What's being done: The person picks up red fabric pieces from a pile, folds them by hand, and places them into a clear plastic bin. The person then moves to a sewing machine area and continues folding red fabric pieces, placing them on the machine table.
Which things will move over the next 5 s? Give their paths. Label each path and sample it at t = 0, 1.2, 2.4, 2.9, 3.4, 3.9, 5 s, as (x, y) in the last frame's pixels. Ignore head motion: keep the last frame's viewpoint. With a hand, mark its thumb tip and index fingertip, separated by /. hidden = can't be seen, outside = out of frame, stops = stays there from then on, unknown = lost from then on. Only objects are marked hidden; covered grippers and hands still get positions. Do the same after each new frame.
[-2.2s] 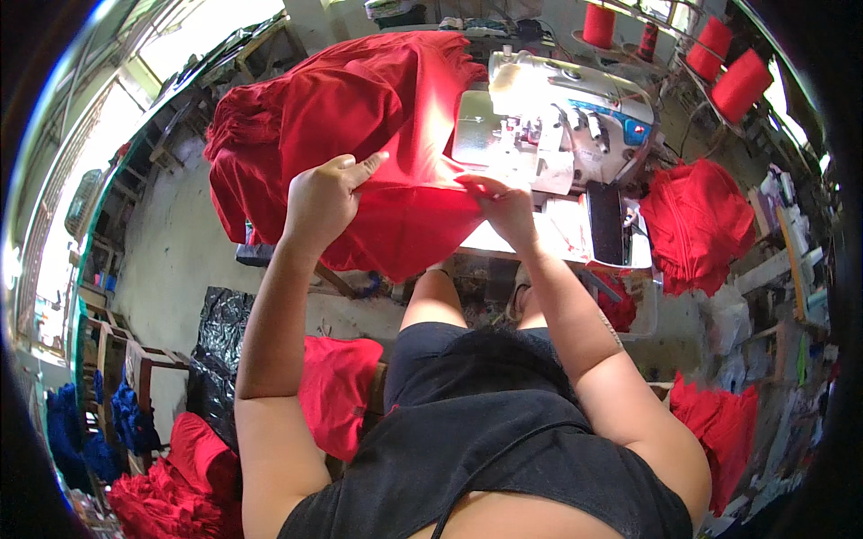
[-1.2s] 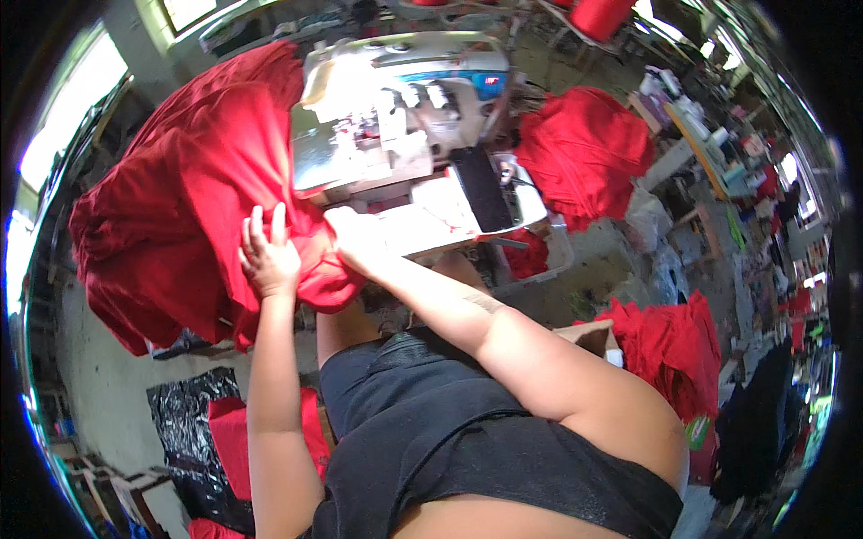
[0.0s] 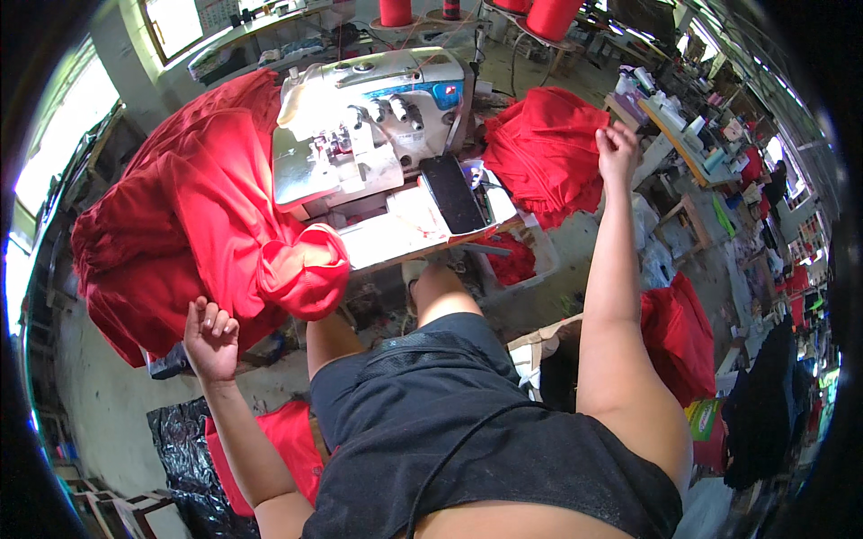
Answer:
large red garment: (232, 202) (232, 202) (236, 214) (237, 221) (228, 201) (224, 221) (205, 176)
small red fabric piece: (553, 143) (297, 343) (342, 291) (345, 291) (332, 292) (324, 303) (280, 246)
left hand: (191, 304)/(203, 297) (262, 294)/(270, 278) (290, 269)/(283, 269) (300, 266)/(287, 268) (286, 276)/(279, 271) (271, 307)/(260, 318) (292, 163)/(281, 164)
right hand: (599, 131)/(601, 124) (306, 383)/(305, 360) (329, 251)/(339, 244) (308, 261)/(313, 249) (298, 268)/(294, 260) (276, 287)/(268, 279) (292, 187)/(299, 184)

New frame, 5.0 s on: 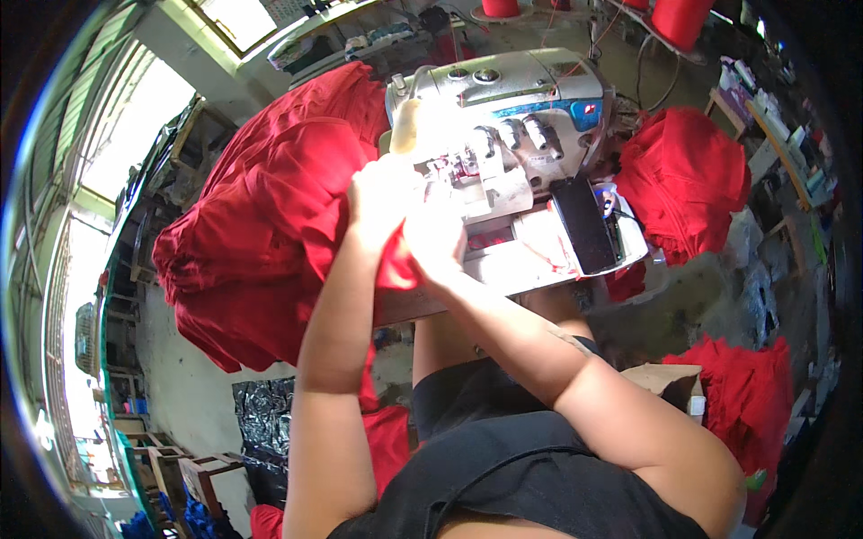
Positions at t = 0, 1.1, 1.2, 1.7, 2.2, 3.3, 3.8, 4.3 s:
large red garment: (307, 182) (317, 181) (316, 182) (314, 186) (306, 193) (316, 198) (295, 176) (284, 178)
small red fabric piece: (398, 259) (423, 236) (423, 236) (421, 232) (417, 218) (447, 234) (421, 225) (436, 281)
left hand: (412, 175)/(400, 176) (432, 169)/(435, 146) (430, 169)/(434, 147) (421, 165)/(422, 139) (395, 220)/(397, 210) (376, 236)/(385, 213) (393, 270)/(383, 265) (441, 246)/(434, 232)
right hand: (414, 202)/(421, 197) (458, 197)/(460, 197) (459, 197)/(461, 197) (460, 192)/(461, 193) (479, 211)/(469, 189) (451, 225)/(436, 228) (422, 238)/(411, 219) (399, 214)/(393, 214)

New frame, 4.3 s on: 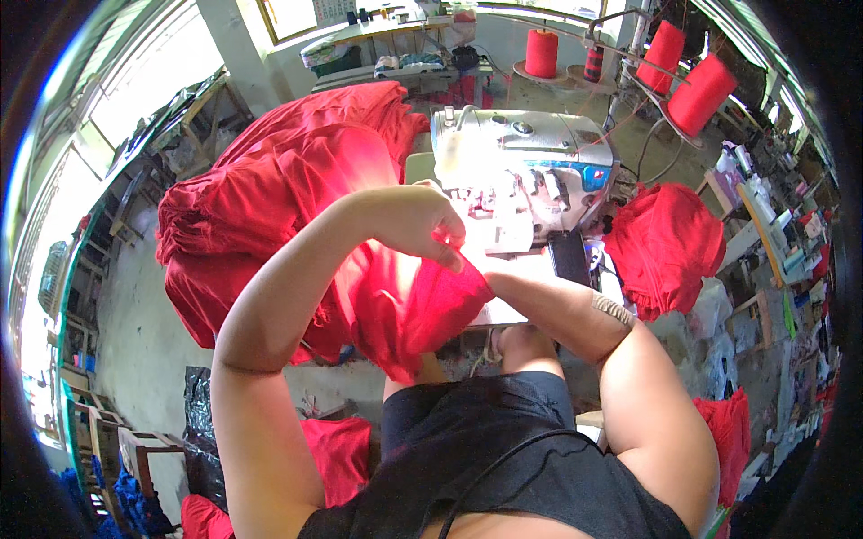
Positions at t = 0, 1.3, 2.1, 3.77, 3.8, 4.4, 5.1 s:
large red garment: (317, 172) (345, 186) (347, 195) (354, 202) (359, 199) (344, 177) (344, 179)
small red fabric piece: (438, 296) (463, 299) (463, 305) (451, 322) (451, 320) (428, 230) (432, 232)
left hand: (453, 264)/(447, 252) (457, 287)/(456, 273) (450, 284)/(447, 269) (476, 283)/(461, 273) (479, 278)/(459, 270) (448, 299)/(443, 297) (427, 279)/(404, 274)
right hand: (416, 232)/(408, 231) (482, 271)/(480, 267) (503, 301)/(510, 291) (488, 274)/(498, 259) (492, 264)/(501, 253) (432, 330)/(435, 323) (467, 240)/(464, 222)

